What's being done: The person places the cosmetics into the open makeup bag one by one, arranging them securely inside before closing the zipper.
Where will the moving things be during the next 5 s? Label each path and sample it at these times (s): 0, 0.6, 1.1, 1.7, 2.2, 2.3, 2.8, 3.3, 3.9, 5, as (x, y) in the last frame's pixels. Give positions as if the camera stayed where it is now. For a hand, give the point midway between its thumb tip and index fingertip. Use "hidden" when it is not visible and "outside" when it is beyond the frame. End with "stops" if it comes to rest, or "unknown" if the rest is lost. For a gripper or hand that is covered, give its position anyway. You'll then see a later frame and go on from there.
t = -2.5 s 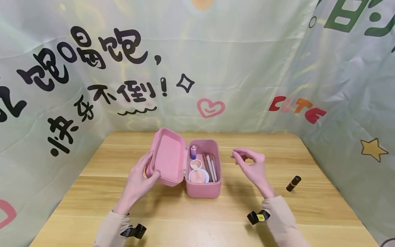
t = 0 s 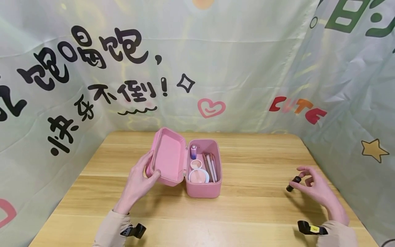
black lipstick tube: (294, 184) (294, 184) (292, 180) (274, 164) (251, 151) (248, 148) (229, 140) (212, 140) (204, 142) (200, 150)
right hand: (299, 178) (299, 183) (297, 179) (279, 163) (256, 151) (252, 148) (233, 139) (215, 137) (207, 138) (205, 146)

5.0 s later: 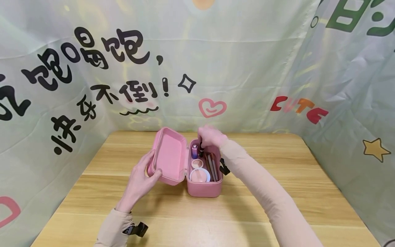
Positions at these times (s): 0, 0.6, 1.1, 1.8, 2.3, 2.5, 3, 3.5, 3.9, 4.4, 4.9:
right hand: (206, 145) (205, 147) (205, 147) (204, 146) (214, 138) (218, 141) (222, 147) stops

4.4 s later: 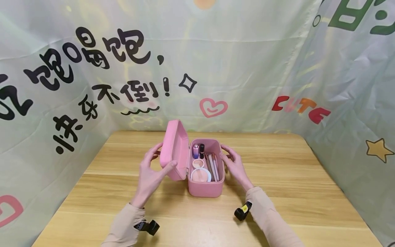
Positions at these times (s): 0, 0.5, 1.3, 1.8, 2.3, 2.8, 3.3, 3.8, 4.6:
pink makeup bag with silver handle: (196, 163) (199, 162) (202, 161) (203, 161) (202, 160) (203, 161) (205, 163) stops
left hand: (172, 153) (175, 148) (191, 151) (186, 149) (189, 157) (192, 163) (194, 169) stops
right hand: (224, 150) (224, 149) (208, 149) (212, 146) (217, 148) (219, 155) (221, 167) (219, 169) (217, 170)

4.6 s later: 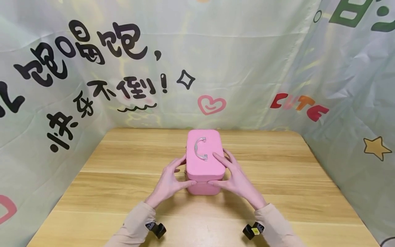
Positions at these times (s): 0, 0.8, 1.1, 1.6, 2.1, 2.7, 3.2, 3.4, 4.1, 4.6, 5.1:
left hand: (195, 168) (189, 173) (189, 174) (188, 177) (185, 176) (186, 181) (191, 186) (197, 189) (202, 189) (192, 169) (189, 157)

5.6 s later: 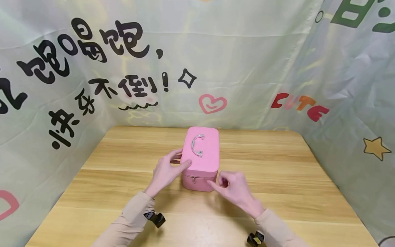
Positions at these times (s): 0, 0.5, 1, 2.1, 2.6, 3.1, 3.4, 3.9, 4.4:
left hand: (191, 155) (191, 155) (191, 155) (195, 157) (192, 157) (179, 153) (181, 155) stops
right hand: (216, 185) (198, 188) (203, 189) (222, 184) (219, 185) (202, 188) (196, 189) (200, 189) (206, 184)

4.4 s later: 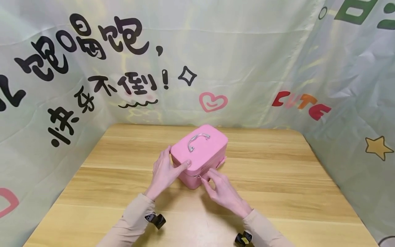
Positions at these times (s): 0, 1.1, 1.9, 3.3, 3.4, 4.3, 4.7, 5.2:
left hand: (182, 154) (186, 154) (185, 150) (185, 147) (184, 146) (184, 151) (189, 148) (188, 148)
right hand: (206, 182) (212, 179) (206, 178) (239, 176) (238, 177) (218, 187) (206, 187) (210, 187)

